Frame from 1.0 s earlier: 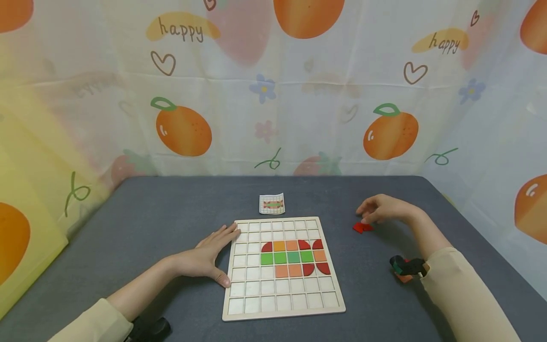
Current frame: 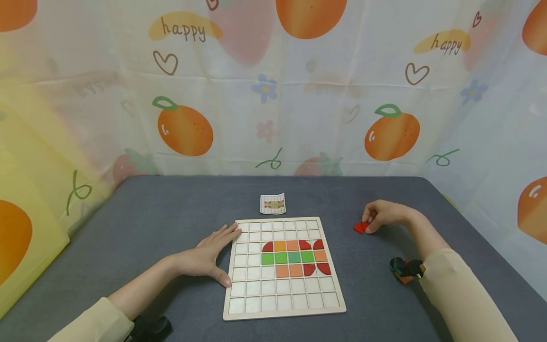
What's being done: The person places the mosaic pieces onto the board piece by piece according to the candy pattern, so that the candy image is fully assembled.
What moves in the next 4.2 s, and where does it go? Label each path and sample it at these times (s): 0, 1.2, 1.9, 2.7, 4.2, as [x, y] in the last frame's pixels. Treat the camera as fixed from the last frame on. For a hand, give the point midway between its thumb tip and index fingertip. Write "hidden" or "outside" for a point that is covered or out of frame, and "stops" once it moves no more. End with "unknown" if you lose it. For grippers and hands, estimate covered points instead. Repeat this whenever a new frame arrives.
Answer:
red quarter-circle mosaic piece: [365, 225] [354, 216] [326, 221] [287, 233] [270, 271]
right hand: [359, 227] [347, 218] [315, 222] [278, 233] [261, 268]

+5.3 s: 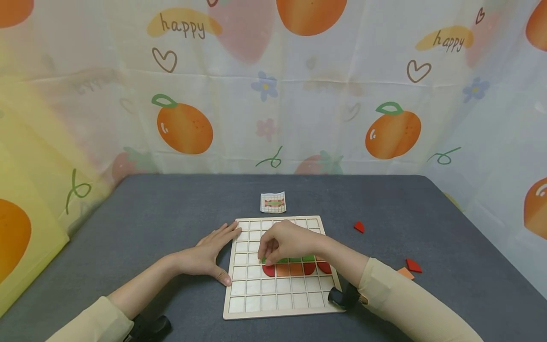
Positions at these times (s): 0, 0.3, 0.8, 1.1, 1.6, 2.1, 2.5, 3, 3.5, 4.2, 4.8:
orange square mosaic piece: [406, 274] [406, 274] [406, 274] [406, 274] [406, 274] [405, 275] [403, 273] [395, 260] [371, 250] [327, 250] [298, 241]
right hand: [259, 263] [266, 244] [298, 222] [324, 221] [364, 243] [390, 265] [393, 270] [388, 261] [360, 250] [315, 248] [286, 238]

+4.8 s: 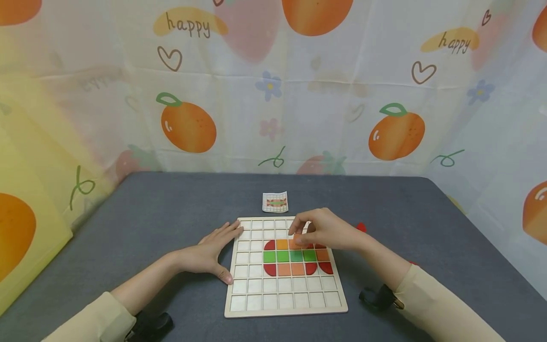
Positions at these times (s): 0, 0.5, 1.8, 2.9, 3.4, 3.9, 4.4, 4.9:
orange square mosaic piece: [300, 240] [268, 242] [256, 257] stops
right hand: [287, 238] [259, 240] [248, 255] [249, 241] [273, 217] [311, 206] [346, 218] [355, 227]

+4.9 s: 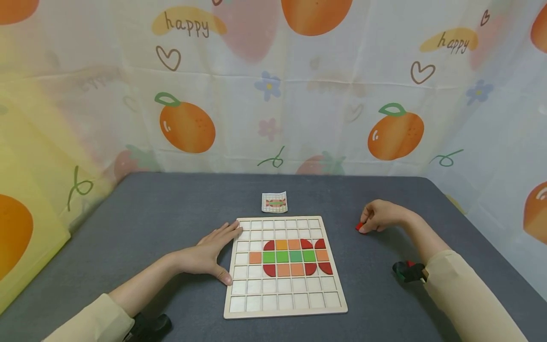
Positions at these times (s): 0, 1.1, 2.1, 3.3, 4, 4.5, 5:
red quarter-circle mosaic piece: [361, 227] [348, 223] [310, 221] [254, 239] [255, 245] stops
right hand: [355, 227] [342, 222] [303, 219] [248, 236] [248, 241] stops

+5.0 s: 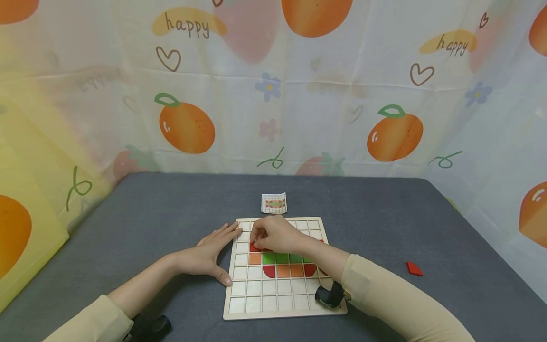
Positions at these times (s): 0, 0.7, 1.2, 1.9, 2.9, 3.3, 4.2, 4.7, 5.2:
red quarter-circle mosaic piece: [415, 269] [415, 269] [415, 269] [415, 269] [409, 267] [399, 260] [363, 250] [335, 246] [301, 246]
right hand: [249, 243] [266, 225] [304, 220] [364, 239] [401, 267] [391, 260] [354, 250] [326, 244] [294, 244]

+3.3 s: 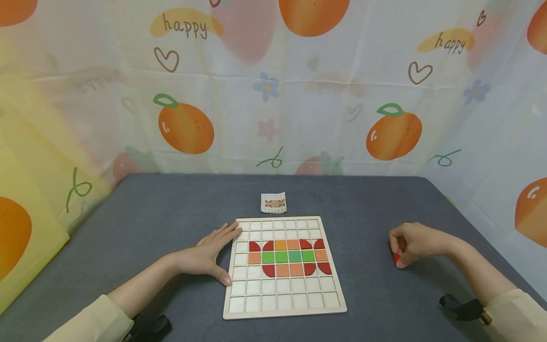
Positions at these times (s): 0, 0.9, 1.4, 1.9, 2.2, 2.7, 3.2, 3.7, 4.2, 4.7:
red quarter-circle mosaic piece: [397, 258] [362, 249] [333, 245] [300, 245] [281, 241] [255, 255] [254, 269] stops
right hand: [391, 258] [353, 249] [325, 243] [293, 244] [275, 240] [250, 253] [248, 267] stops

